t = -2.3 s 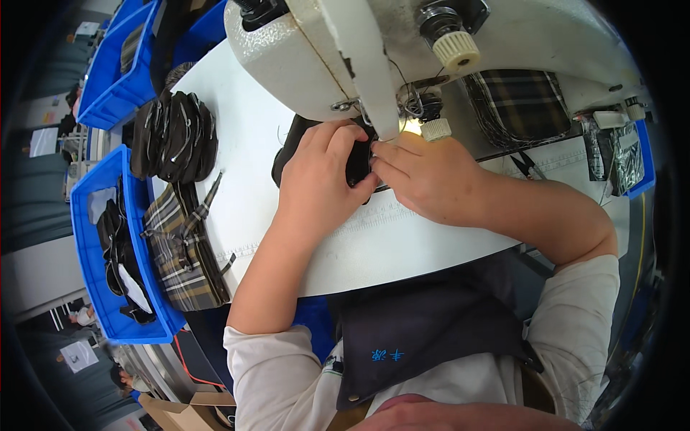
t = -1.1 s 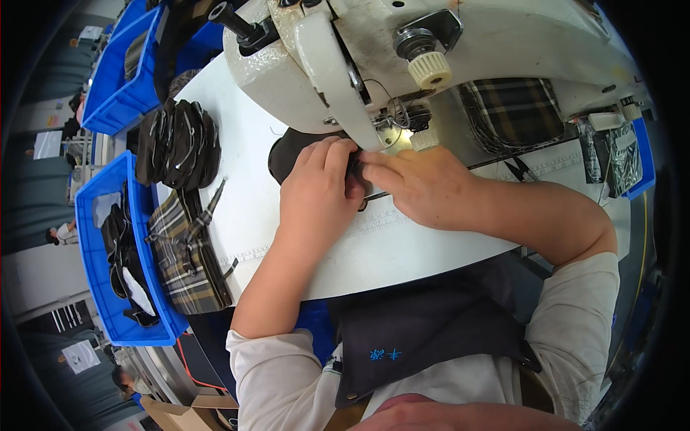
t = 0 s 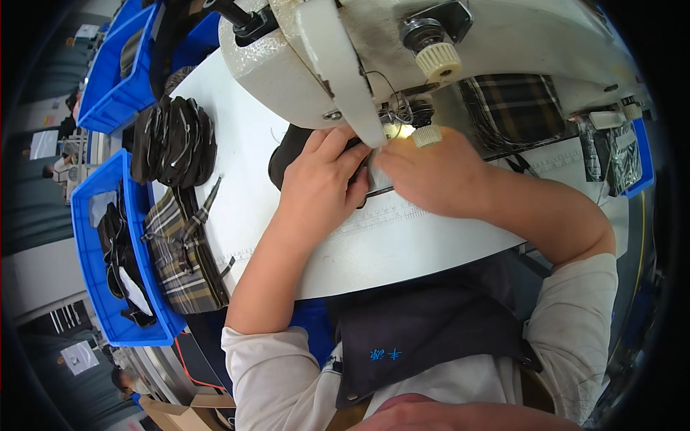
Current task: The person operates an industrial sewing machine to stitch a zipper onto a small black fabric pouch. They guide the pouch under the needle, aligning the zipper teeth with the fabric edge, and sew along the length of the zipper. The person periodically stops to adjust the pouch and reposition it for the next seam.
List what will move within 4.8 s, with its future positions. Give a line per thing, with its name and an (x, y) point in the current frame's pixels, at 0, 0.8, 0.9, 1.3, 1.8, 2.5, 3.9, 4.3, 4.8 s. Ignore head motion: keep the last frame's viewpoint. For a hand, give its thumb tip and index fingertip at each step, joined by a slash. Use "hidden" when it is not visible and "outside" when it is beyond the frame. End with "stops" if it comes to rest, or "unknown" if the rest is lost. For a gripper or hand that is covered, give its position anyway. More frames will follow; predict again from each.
black zippered fabric pouch: (319, 157) (322, 155) (322, 153) (324, 157) (339, 166) (336, 167) (338, 162) (333, 150) (331, 148)
left hand: (361, 172)/(371, 142) (356, 155)/(370, 139) (355, 153)/(368, 137) (360, 155)/(370, 137) (382, 196)/(373, 146) (357, 194)/(371, 158) (369, 197)/(377, 156) (370, 177)/(371, 137) (347, 171)/(352, 158)
right hand: (399, 173)/(395, 164) (403, 150)/(396, 143) (402, 150)/(392, 139) (403, 148)/(387, 131) (417, 162)/(410, 153) (402, 203)/(390, 185) (411, 203)/(397, 182) (408, 185)/(393, 170) (403, 192)/(388, 172)

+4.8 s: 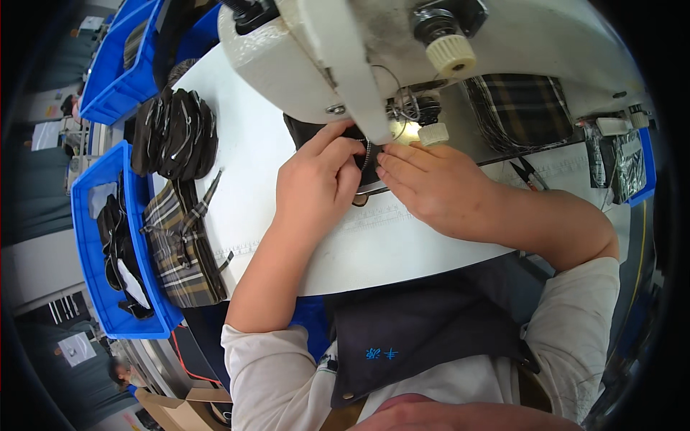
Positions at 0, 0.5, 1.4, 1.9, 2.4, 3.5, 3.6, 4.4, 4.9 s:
black zippered fabric pouch: (333, 144) (339, 147) (335, 156) (334, 146) (332, 150) (321, 132) (322, 130) (320, 125) (321, 142)
left hand: (349, 167)/(354, 155) (356, 163)/(358, 155) (370, 168)/(383, 150) (368, 153)/(374, 140) (369, 154)/(374, 144) (357, 138)/(361, 126) (356, 136)/(361, 128) (333, 144)/(346, 119) (345, 168)/(359, 142)
right hand: (406, 191)/(391, 170) (405, 199)/(386, 173) (406, 209)/(388, 184) (401, 194)/(384, 172) (402, 195)/(381, 174) (391, 190)/(369, 163) (388, 200)/(361, 168) (389, 196)/(366, 170) (390, 204)/(372, 180)

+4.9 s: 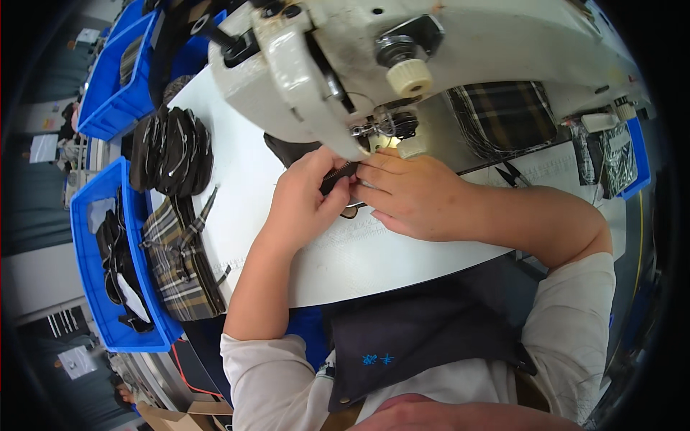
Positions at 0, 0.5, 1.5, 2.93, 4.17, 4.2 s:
left hand: (337, 181)/(349, 155) (344, 164)/(358, 144) (350, 169)/(362, 152) (349, 169)/(363, 148) (351, 168)/(356, 147) (351, 167)/(353, 148)
right hand: (381, 214)/(363, 192) (378, 211)/(359, 189) (382, 213)/(362, 186) (388, 203)/(377, 190) stops

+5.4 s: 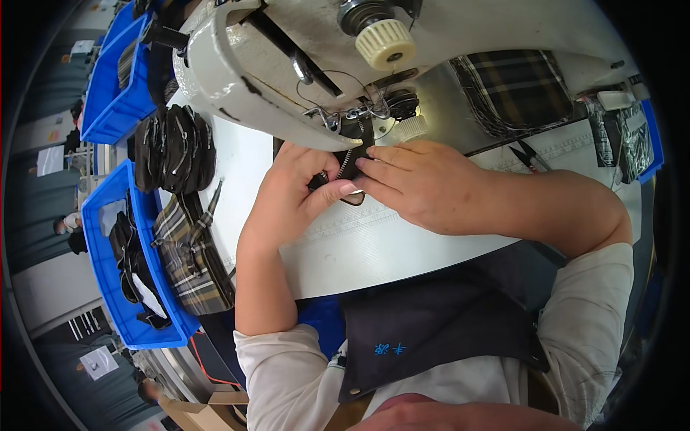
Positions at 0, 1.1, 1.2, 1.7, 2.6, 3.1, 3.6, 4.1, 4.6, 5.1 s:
left hand: (346, 181)/(327, 173) (340, 169)/(344, 141) (341, 160)/(349, 137) (362, 177)/(373, 160) (364, 173)/(368, 159) (368, 172)/(378, 152) (368, 171)/(375, 152) (367, 165)/(371, 147) (364, 165)/(371, 148) (369, 157)/(376, 141)
right hand: (393, 195)/(377, 179) (397, 199)/(381, 182) (397, 200)/(380, 184) (407, 214)/(393, 195) (396, 193)/(397, 187) (402, 200)/(394, 189) (404, 200)/(403, 192) (407, 188)/(401, 178) stops

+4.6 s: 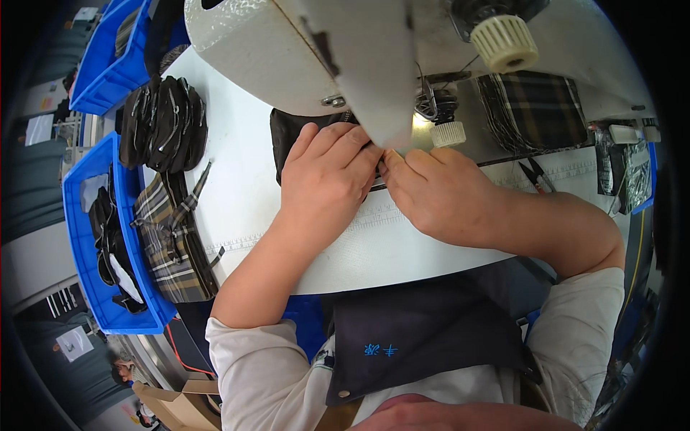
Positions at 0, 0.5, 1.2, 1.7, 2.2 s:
left hand: (368, 161)/(378, 144) (373, 152)/(384, 137) (374, 160)/(388, 136) (373, 147)/(378, 126) (368, 156)/(377, 130)
right hand: (411, 194)/(408, 181) (410, 194)/(406, 179) (414, 190)/(407, 174) (410, 173)/(405, 164) (406, 173)/(404, 166)

